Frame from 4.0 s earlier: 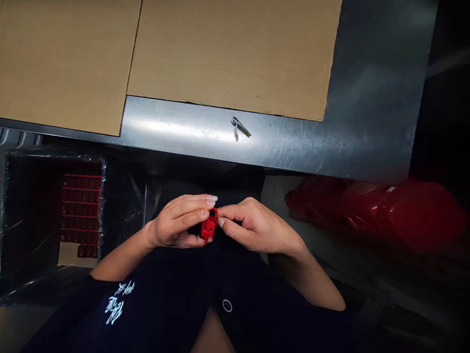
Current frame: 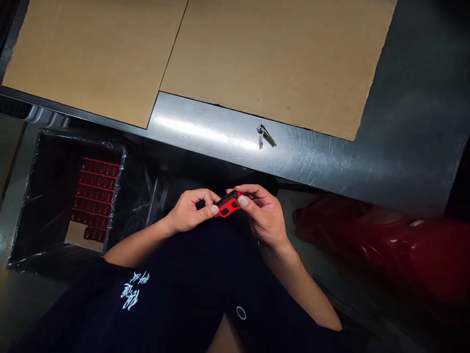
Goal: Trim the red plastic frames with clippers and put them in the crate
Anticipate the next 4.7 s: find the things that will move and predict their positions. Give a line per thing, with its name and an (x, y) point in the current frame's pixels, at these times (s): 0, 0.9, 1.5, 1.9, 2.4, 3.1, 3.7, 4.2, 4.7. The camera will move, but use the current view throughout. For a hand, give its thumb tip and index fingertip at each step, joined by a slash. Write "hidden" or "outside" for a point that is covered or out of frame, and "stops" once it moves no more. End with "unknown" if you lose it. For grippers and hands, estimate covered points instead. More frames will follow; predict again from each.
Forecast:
red and black plastic frame: (228, 204) (46, 204) (79, 237) (87, 231) hidden hidden hidden hidden hidden
left hand: (219, 209)/(209, 212) (52, 198)/(39, 200) (79, 230)/(76, 233) (82, 222)/(80, 222) (68, 220)/(64, 222) (195, 124)/(204, 120) (200, 126)/(206, 129) (201, 125)/(206, 127) (209, 127)/(215, 125)
right hand: (237, 197)/(236, 189) (192, 148)/(197, 143) unknown

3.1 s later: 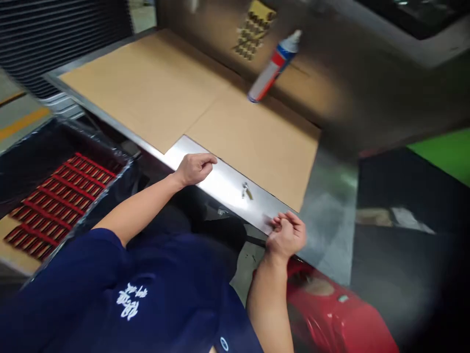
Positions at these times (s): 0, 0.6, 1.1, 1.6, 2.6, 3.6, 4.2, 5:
left hand: (206, 164)/(214, 164) (209, 167)/(212, 170) (210, 166)/(213, 169) (215, 169)/(219, 170) (237, 185)/(235, 188) (242, 193)/(230, 197) (240, 198)/(247, 190) (244, 196)/(245, 192)
right hand: (283, 218)/(285, 214) (263, 200)/(263, 199) (245, 196)/(249, 196) (245, 191)/(250, 191) (245, 193)/(245, 191) (249, 194)/(250, 192) stops

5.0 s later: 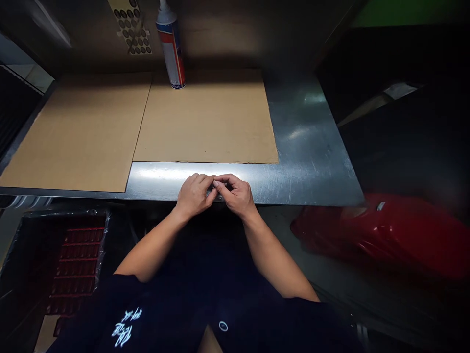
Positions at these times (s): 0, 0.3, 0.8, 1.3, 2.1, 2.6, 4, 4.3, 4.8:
metal nail clippers: (214, 186) (217, 186) (218, 187) (217, 188) (222, 192) (222, 191) (220, 186) stops
left hand: (216, 187)/(216, 181) (219, 187)/(217, 179) (219, 188)/(217, 181) (216, 186)/(216, 181) (215, 188)/(215, 184) (213, 186)/(208, 191) (210, 186)/(203, 193) stops

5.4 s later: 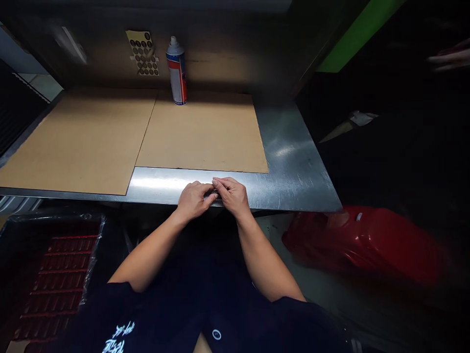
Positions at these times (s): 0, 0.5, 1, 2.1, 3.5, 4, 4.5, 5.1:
red and black plastic frame: hidden hidden hidden (293, 149) (201, 244) (207, 246) stops
red and black plastic frame: hidden hidden hidden (287, 149) (191, 242) (190, 256) (190, 252) (190, 252)
left hand: (214, 193)/(214, 191) (206, 190)/(209, 191) (203, 188)/(204, 189) (206, 188)/(207, 184) (196, 228)/(203, 225) (194, 251)/(200, 240) (202, 254)/(206, 240) (203, 254)/(207, 240)
right hand: (213, 180)/(209, 180) (208, 188)/(205, 185) (207, 194)/(205, 186) (285, 151)/(302, 145) (192, 263)/(197, 224) (195, 266)/(204, 225) (197, 262)/(201, 228) (194, 269)/(203, 223)

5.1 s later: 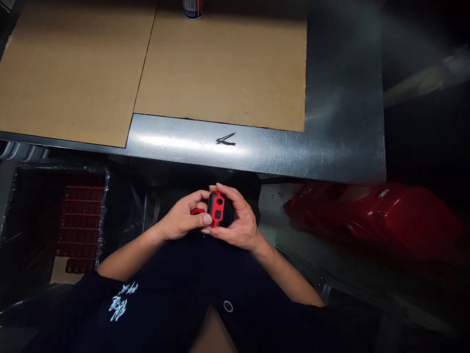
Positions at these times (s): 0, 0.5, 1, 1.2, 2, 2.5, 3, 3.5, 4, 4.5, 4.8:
left hand: (213, 217)/(217, 203) (213, 217)/(217, 201) (216, 226)/(219, 201) (214, 225)/(216, 197) (207, 216)/(212, 194) (209, 218)/(210, 187) (215, 230)/(212, 182) (212, 225)/(206, 184) (210, 223)/(211, 186) (212, 222)/(208, 184) (212, 220)/(207, 185)
right hand: (201, 229)/(216, 184) (204, 232)/(216, 183) (220, 201)/(222, 200) (232, 194)/(224, 202) (217, 219)/(215, 224) (214, 229)/(214, 221) (210, 225)/(210, 220) (211, 222)/(205, 221) (221, 214)/(217, 208) (217, 218)/(213, 202) (213, 219)/(211, 203)

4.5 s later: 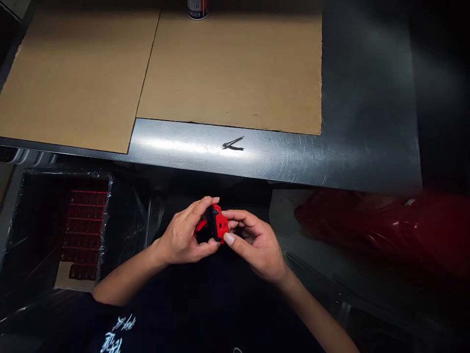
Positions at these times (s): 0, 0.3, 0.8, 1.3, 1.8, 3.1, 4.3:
left hand: (218, 236)/(213, 195) (217, 233)/(212, 196) (217, 235)/(203, 204) (219, 238)/(201, 209) (217, 232)/(199, 228) (232, 253)/(205, 190) (225, 247)/(214, 202)
right hand: (224, 234)/(219, 215) (219, 234)/(217, 216) (216, 234)/(215, 222) (224, 237)/(220, 221) (227, 234)/(228, 215) (226, 221)/(213, 217) (230, 226)/(223, 216)

